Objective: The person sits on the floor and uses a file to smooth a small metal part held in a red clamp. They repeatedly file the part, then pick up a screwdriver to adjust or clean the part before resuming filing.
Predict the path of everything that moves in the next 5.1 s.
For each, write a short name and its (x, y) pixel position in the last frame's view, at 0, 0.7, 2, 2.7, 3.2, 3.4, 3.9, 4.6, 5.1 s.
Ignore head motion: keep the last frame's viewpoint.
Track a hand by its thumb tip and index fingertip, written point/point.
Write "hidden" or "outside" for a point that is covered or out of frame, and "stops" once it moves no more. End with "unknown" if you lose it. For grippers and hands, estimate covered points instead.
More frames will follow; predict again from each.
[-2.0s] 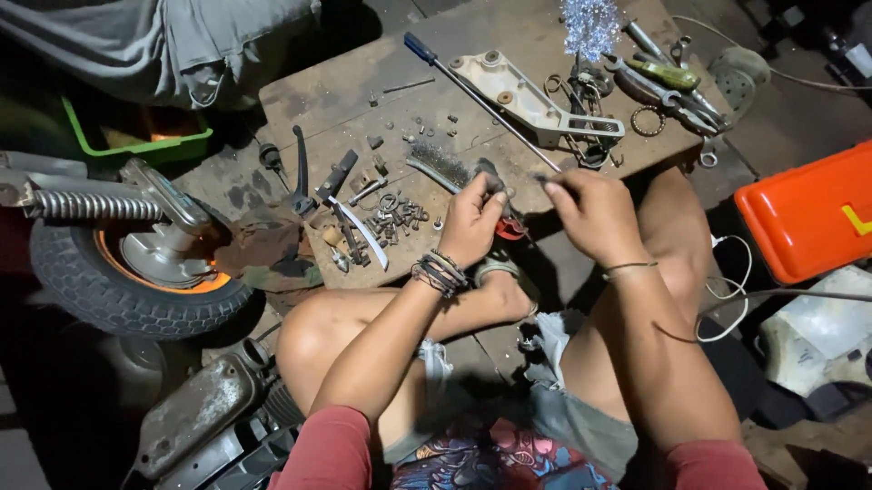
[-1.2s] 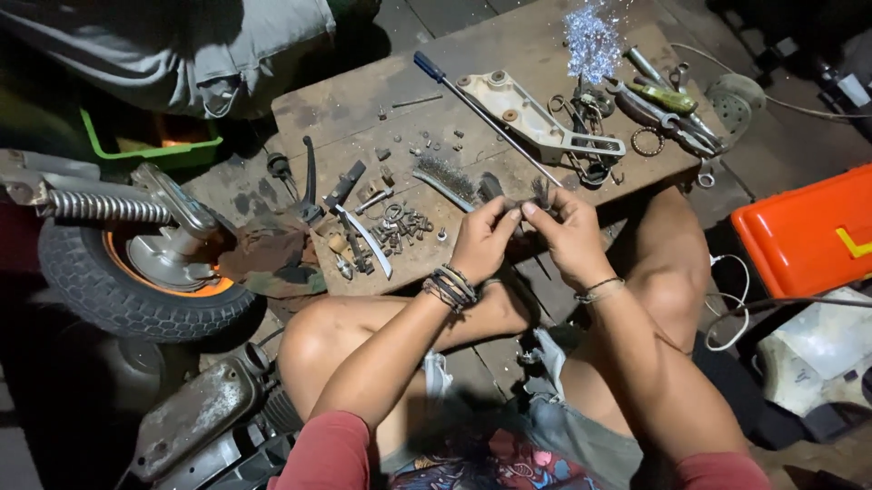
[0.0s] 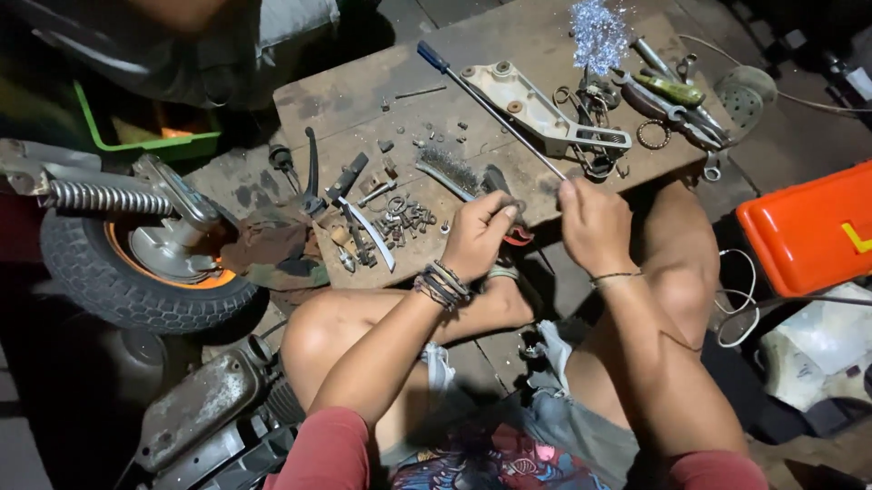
dark folded sandpaper piece: (570, 180) (563, 185) (569, 183) (533, 208) (551, 195) (550, 190) (549, 199) (531, 205) (537, 199)
left hand: (511, 209)/(516, 225) (508, 210)/(514, 222) (511, 210)/(516, 222) (510, 212)/(517, 222) (509, 212)/(516, 222) (505, 213)/(514, 220) (505, 209)/(512, 222) (511, 219)/(499, 232) (503, 209)/(506, 209)
right hand: (567, 188)/(573, 212) (563, 186)/(570, 211) (563, 190)/(571, 212) (540, 204)/(547, 217) (553, 195)/(558, 213) (550, 196)/(562, 209) (549, 196)/(558, 216) (519, 222)/(527, 220) (515, 210)/(522, 213)

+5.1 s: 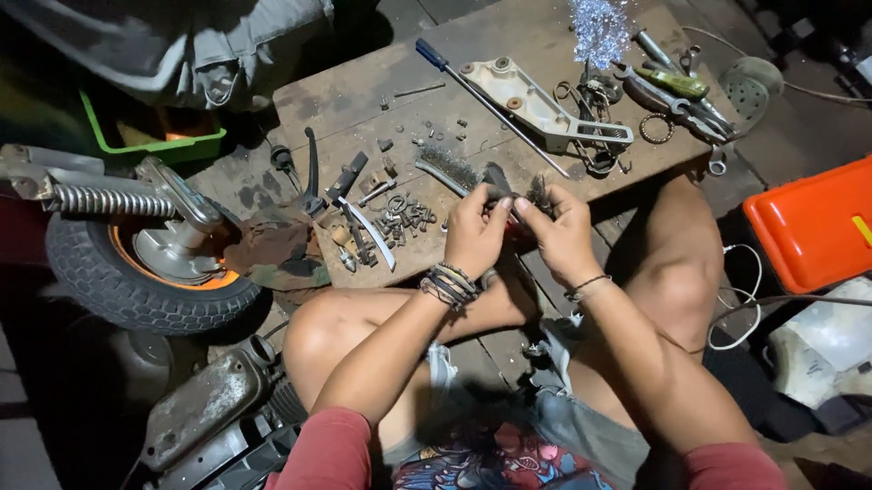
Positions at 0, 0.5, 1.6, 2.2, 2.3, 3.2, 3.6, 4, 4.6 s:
dark folded sandpaper piece: (538, 193) (539, 193) (542, 180) (534, 193) (543, 183) (540, 194) (543, 191) (528, 210) (526, 211)
left hand: (504, 204)/(507, 204) (505, 204)/(513, 208) (500, 203)/(506, 212) (496, 203)/(503, 210) (497, 202)/(503, 210) (499, 210)/(503, 219) stops
right hand: (516, 205)/(523, 208) (521, 202)/(524, 205) (545, 182)/(553, 200) (536, 193)/(556, 214) (550, 187)/(562, 215) (546, 194)/(557, 216) (553, 190)/(556, 215) (539, 202)/(552, 229) (537, 199)/(545, 227)

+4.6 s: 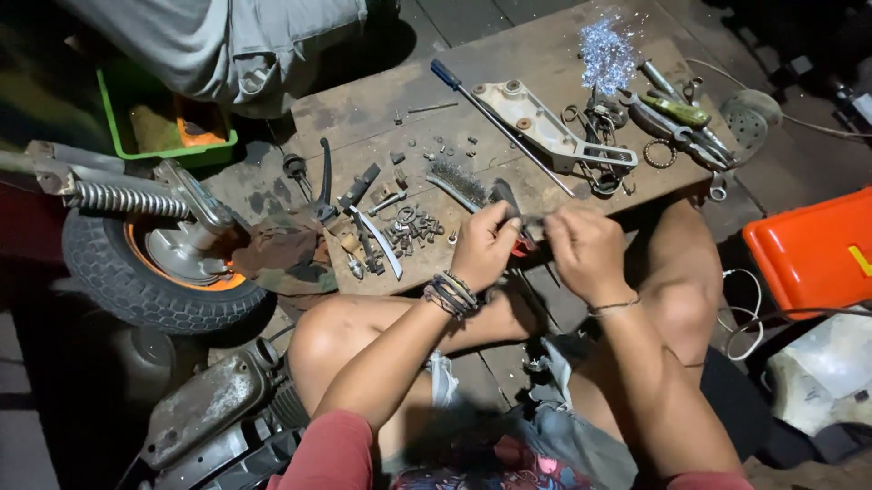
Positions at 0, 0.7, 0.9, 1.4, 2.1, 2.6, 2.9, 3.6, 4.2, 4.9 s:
small metal ring part: (522, 220) (543, 225) (545, 230) (523, 215) (528, 224) (521, 218) (521, 220) (527, 224) (525, 223) (524, 218)
dark folded sandpaper piece: (537, 220) (567, 214) (563, 220) (546, 206) (544, 214) (548, 211) (552, 211) (537, 221) (535, 224) (541, 211)
left hand: (514, 223)/(516, 231) (537, 227)/(538, 233) (537, 230)/(537, 236) (513, 219)/(521, 224) (519, 226)/(524, 239) (512, 222)/(517, 232) (513, 224)/(514, 237) (520, 226)/(520, 241) (513, 224)/(515, 239) (514, 218)/(518, 230)
right hand: (548, 209)/(554, 236) (554, 230)/(562, 227) (554, 235)/(560, 236) (528, 220)/(541, 216) (551, 215)/(557, 225) (562, 207)/(558, 226) (564, 211)/(562, 229) (551, 218)/(544, 237) (547, 218)/(545, 237) (553, 212)/(562, 230)

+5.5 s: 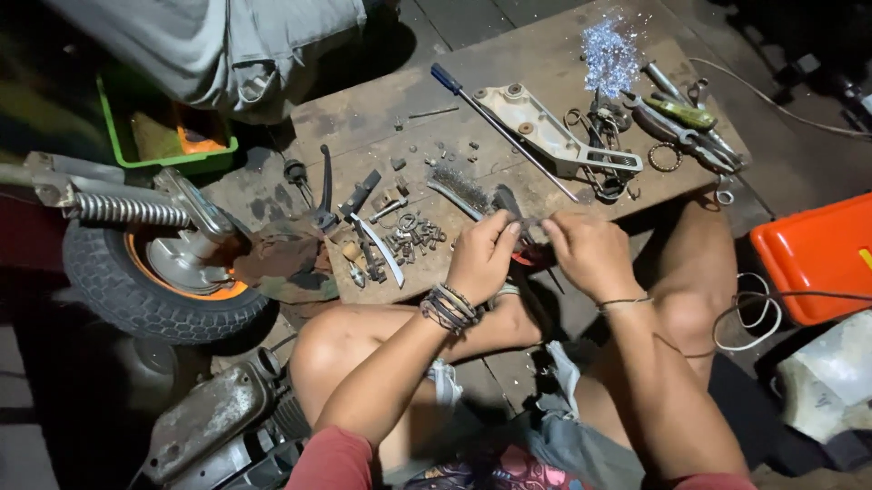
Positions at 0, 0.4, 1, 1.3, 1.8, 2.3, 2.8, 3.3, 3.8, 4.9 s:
dark folded sandpaper piece: (535, 223) (550, 212) (544, 211) (545, 210) (531, 224) (543, 218) (544, 219) (536, 229) (549, 209) (536, 222)
right hand: (547, 223)/(558, 239) (560, 216)/(565, 231) (552, 217)/(561, 234) (554, 215)/(563, 235) (544, 221)/(553, 235) (557, 218)/(554, 232) (554, 226)/(563, 236) (548, 228)/(549, 245) (563, 214)/(556, 229) (527, 239)/(530, 236)

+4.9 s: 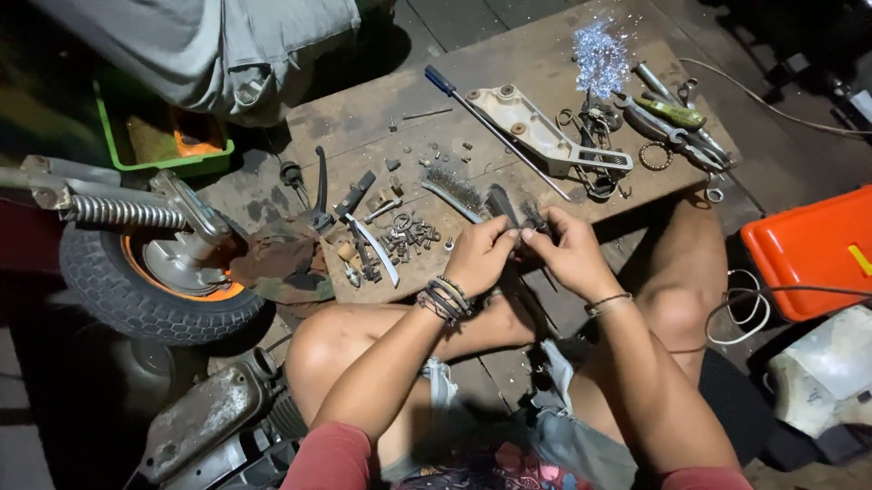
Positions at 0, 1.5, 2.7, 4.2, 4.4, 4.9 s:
dark folded sandpaper piece: (534, 219) (533, 224) (530, 223) (550, 217) (544, 222) (540, 236)
right hand: (524, 236)/(528, 233) (541, 222)/(554, 236) (543, 223)/(551, 239) (562, 216)/(560, 241) (554, 218)/(555, 238) (553, 227)/(550, 248)

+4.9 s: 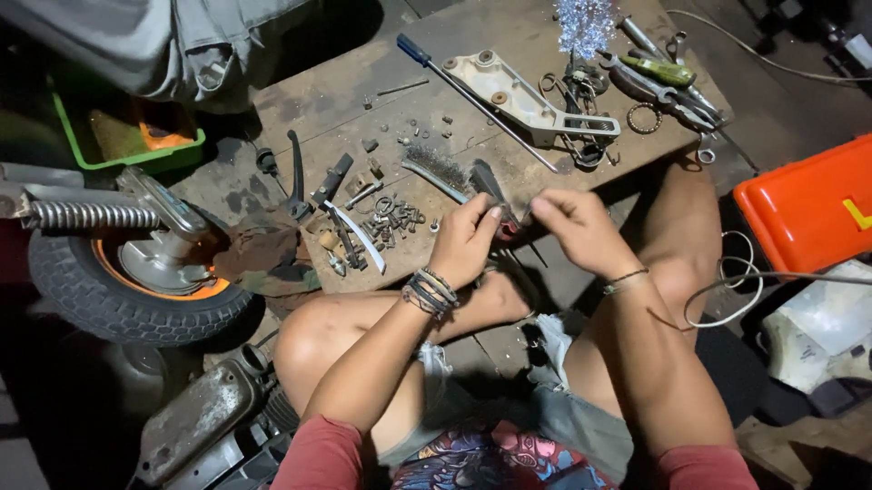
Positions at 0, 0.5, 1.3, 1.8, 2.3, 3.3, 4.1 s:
dark folded sandpaper piece: (526, 212) (527, 201) (526, 202) (528, 198) (526, 207) (512, 208) (526, 192)
right hand: (538, 202)/(536, 225) (541, 201)/(540, 215) (541, 200)/(539, 220) (540, 197)/(541, 208) (541, 199)/(533, 213) (529, 203)/(521, 216) (539, 189)/(537, 202)

